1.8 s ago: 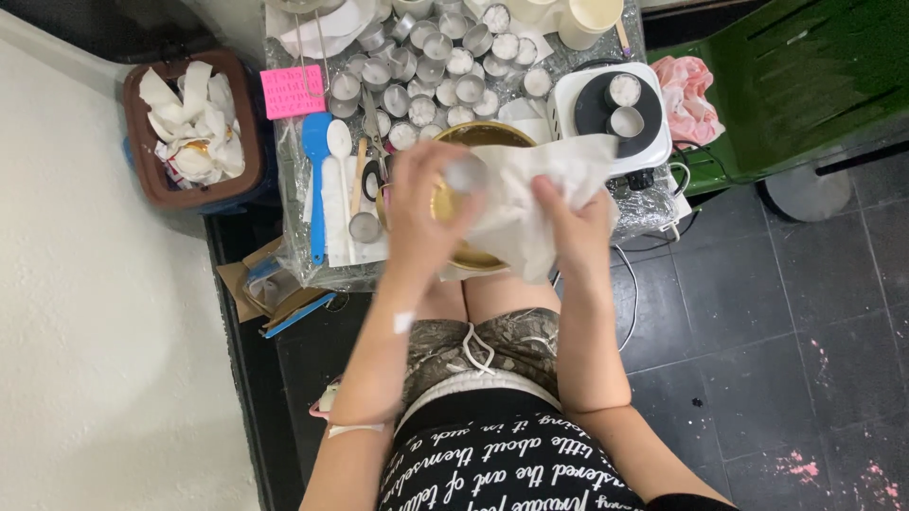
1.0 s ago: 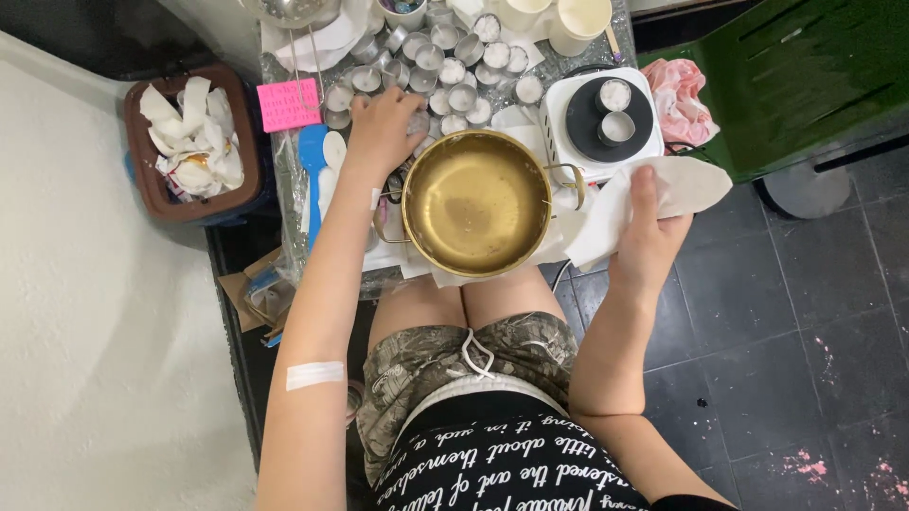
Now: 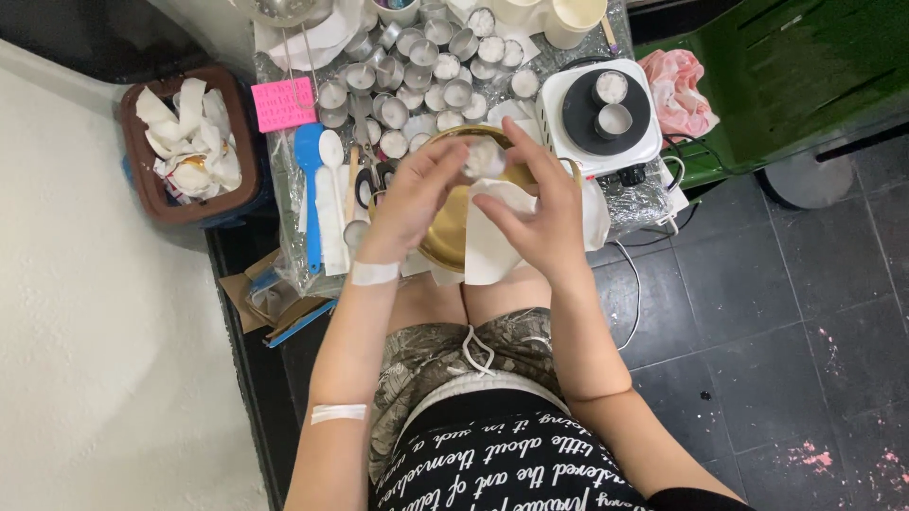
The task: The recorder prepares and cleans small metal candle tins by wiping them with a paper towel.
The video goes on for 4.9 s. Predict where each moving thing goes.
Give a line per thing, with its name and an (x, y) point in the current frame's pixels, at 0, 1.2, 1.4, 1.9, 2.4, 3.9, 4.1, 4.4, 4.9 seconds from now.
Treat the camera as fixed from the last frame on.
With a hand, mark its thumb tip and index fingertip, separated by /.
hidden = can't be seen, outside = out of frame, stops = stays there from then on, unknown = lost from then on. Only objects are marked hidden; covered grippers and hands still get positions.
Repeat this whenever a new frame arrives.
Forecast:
white paper towel: (497, 230) (537, 224) (527, 232) (509, 221) (499, 237) (563, 172) (531, 179) (539, 187) (536, 194)
small metal tin with white wax: (481, 158) (492, 193) (487, 192) (488, 188) (485, 188) (497, 214) (505, 214) (502, 206) (489, 200)
left hand: (455, 149)/(477, 142) (493, 218)/(483, 158) (487, 220)/(482, 165) (485, 215)/(480, 166) (490, 215)/(475, 164) (493, 244)/(489, 189) (501, 246)/(497, 190) (507, 236)/(498, 181) (507, 226)/(472, 162)
right hand: (483, 199)/(507, 123) (548, 192)/(553, 185) (537, 196)/(520, 166) (533, 178)/(529, 165) (507, 207)/(505, 187) (556, 182)/(603, 159) (541, 193)/(556, 178) (537, 193)/(536, 165) (517, 205)/(540, 167)

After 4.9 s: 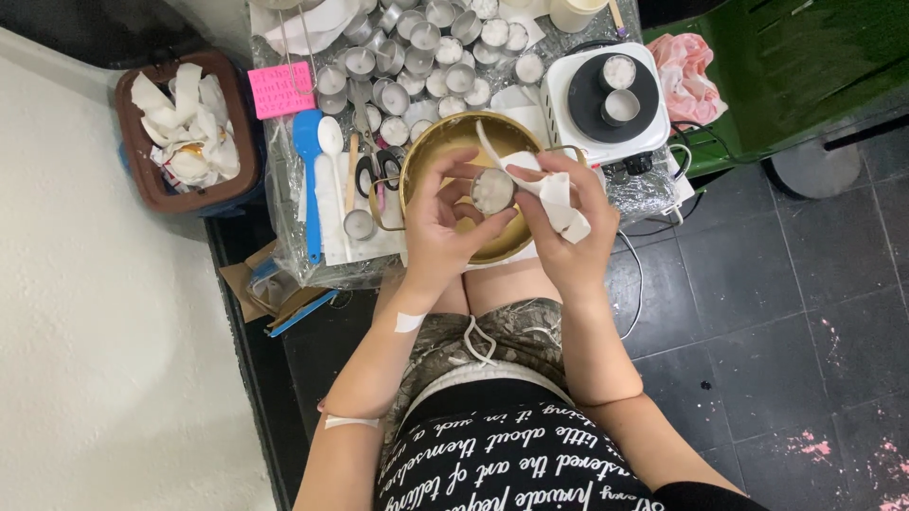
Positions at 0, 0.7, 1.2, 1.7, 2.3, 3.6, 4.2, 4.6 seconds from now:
white paper towel: (540, 185) (551, 180) (555, 175) (535, 202) (539, 203) (572, 172) (698, 178) (689, 179)
small metal tin with white wax: (491, 190) (502, 177) (491, 171) (499, 180) hidden (325, 213) (328, 218) (350, 231)
left hand: (510, 217)/(474, 151) (497, 204)/(486, 158) (501, 193)/(472, 157) (509, 194)/(485, 175) (509, 201)/(506, 184) (344, 224)/(297, 191) (347, 232)/(318, 200) (366, 242)/(345, 215)
right hand: (520, 195)/(544, 156) (527, 190)/(556, 153) (542, 181)/(568, 157) (534, 192)/(554, 155) (543, 193)/(553, 166) (592, 174)/(609, 151) (722, 185)/(754, 175) (719, 183)/(748, 175)

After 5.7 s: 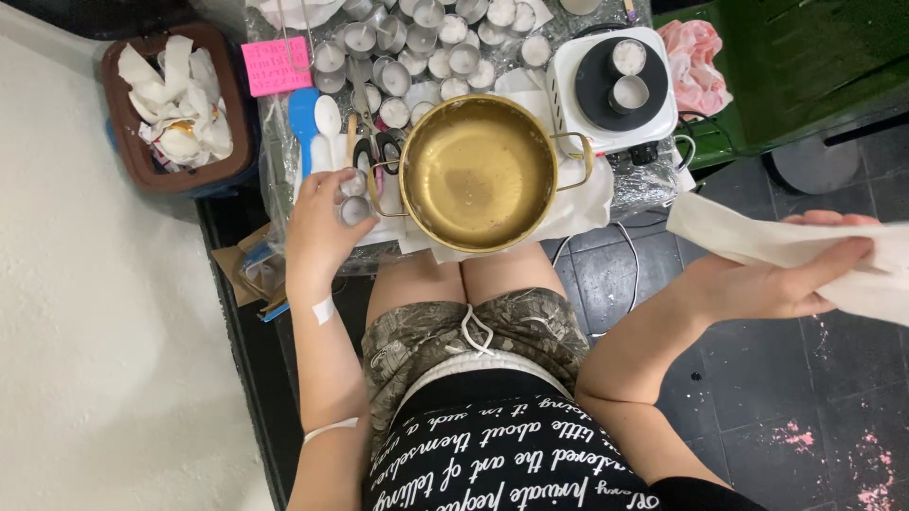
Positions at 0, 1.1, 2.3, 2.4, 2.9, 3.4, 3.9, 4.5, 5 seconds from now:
white paper towel: (802, 253) (578, 196) (361, 255) (280, 276) (239, 247) (262, 245) (304, 211) (467, 205) (476, 218)
small metal tin with white wax: (481, 74) (481, 74) (481, 74) (481, 74) (481, 74) (481, 74) (479, 44) (465, 105) (475, 128)
left hand: (378, 222)/(350, 173) (440, 208)/(422, 162) (367, 180)/(376, 174) (357, 177)/(364, 169) (310, 176)/(307, 164) (286, 178)/(273, 165) (291, 177)/(266, 160) (422, 187)/(448, 160) (477, 162)/(464, 124)
right hand: (856, 248)/(873, 239) (595, 186)/(615, 177) (537, 114)/(538, 116) (534, 50)/(537, 40) (472, 43)/(472, 26) (488, 50)/(490, 7) (499, 66)/(503, 20) (489, 90)/(456, 83) (486, 153)/(468, 98)

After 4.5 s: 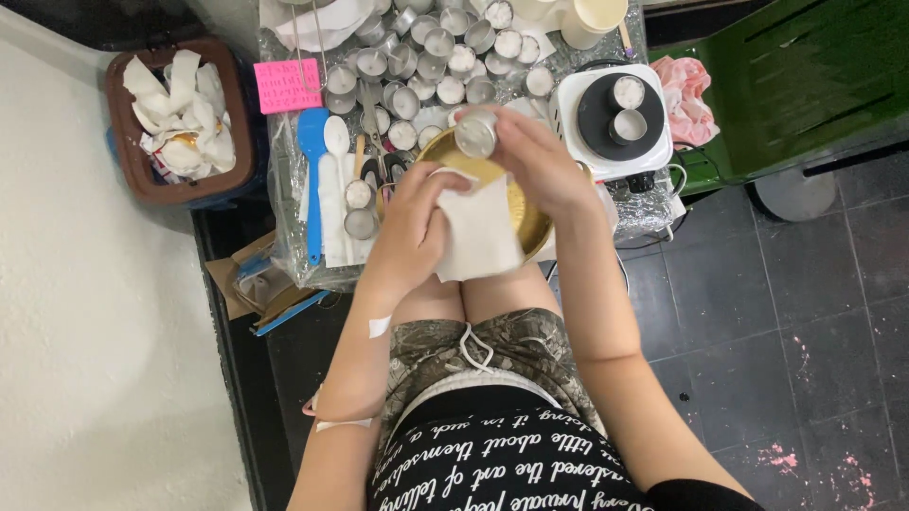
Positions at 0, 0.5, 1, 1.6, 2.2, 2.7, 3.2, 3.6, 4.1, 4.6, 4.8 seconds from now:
white paper towel: (476, 230) (486, 243) (444, 272) (477, 271) (526, 272) (531, 276) (511, 273) (512, 273) (509, 271) stops
small metal tin with white wax: (476, 135) (486, 157) (496, 186) (467, 163) (496, 191) (486, 194) (480, 193) (480, 194) (469, 189) (479, 192) (478, 191)
left hand: (433, 212)/(459, 187) (488, 190)/(475, 153) (472, 187)/(493, 198) (449, 169)/(475, 162) (471, 194)/(502, 188) (476, 200)/(493, 190) (467, 205)/(485, 181) (475, 205)/(492, 189) (459, 196)/(488, 193) (472, 203)/(490, 184) (473, 204)/(492, 185)
right hand: (500, 122)/(467, 113) (496, 181)/(481, 130) (510, 198)/(484, 129) (557, 221)/(564, 225) (513, 202)/(523, 189) (502, 206)/(514, 188) (497, 201)/(527, 171) (496, 206)/(519, 171) (509, 190)/(516, 164) (500, 203)/(525, 169) (504, 202)/(510, 179)

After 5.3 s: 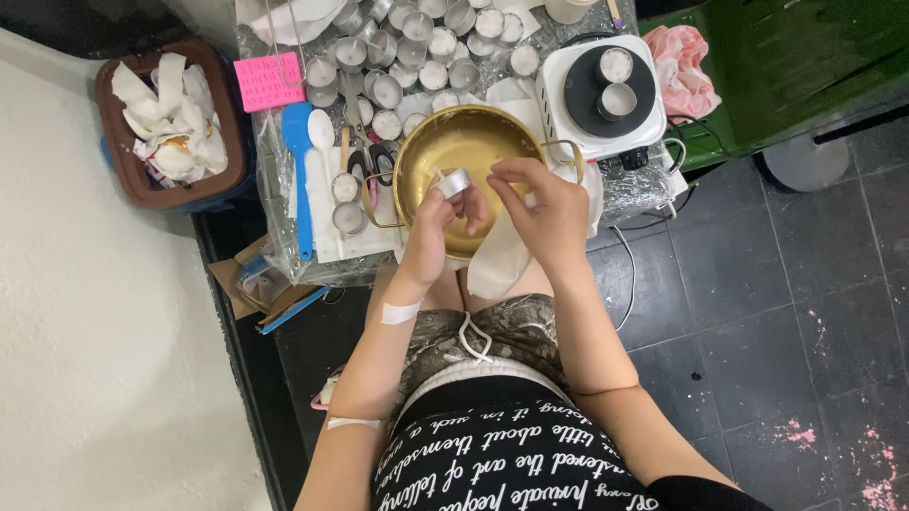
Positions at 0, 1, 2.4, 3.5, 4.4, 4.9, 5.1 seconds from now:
white paper towel: (500, 255) (498, 245) (493, 252) (479, 265) stops
small metal tin with white wax: (452, 182) (471, 191) (459, 184) (464, 178) (473, 185) stops
left hand: (437, 188)/(476, 188) (460, 201)/(488, 200) (449, 191)/(475, 192) (475, 201)/(468, 158) (487, 210)/(470, 163) (485, 210)/(466, 160) (478, 210)/(470, 159)
right hand: (495, 182)/(502, 165) (506, 185)/(512, 172) (502, 180)/(514, 154) (502, 190)/(527, 155) (515, 178)/(531, 148) (509, 184)/(500, 157) (473, 209)/(486, 162)

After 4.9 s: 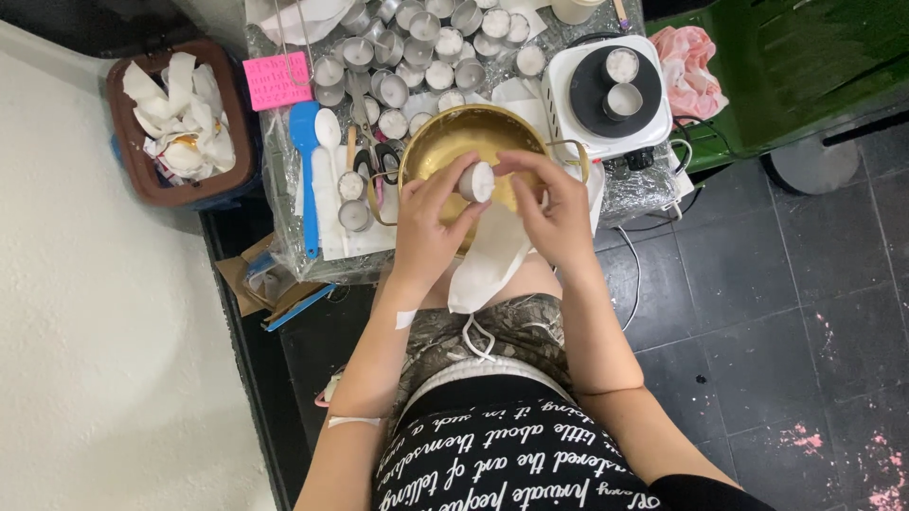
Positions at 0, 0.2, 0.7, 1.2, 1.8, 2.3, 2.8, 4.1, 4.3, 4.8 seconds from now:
white paper towel: (487, 260) (488, 263) (486, 260) (489, 263) (491, 262) (493, 252) (495, 240) (490, 245) (492, 242) (505, 234)
left hand: (490, 207)/(471, 157) (483, 208)/(474, 156) (476, 205)/(480, 160) (473, 203)/(482, 165) (473, 198)/(488, 169) (471, 195)/(472, 161) (497, 209)/(478, 159) (472, 189)/(464, 175) (453, 180)/(462, 156) (458, 189)/(442, 135)
right hand: (513, 182)/(504, 154) (478, 206)/(491, 159) (484, 204)/(491, 175) (488, 205)/(509, 158) (491, 206)/(505, 145) (505, 187)/(522, 151) (537, 166)/(543, 155) (514, 181)/(520, 178) (540, 168)/(532, 175) (532, 220)/(539, 166)

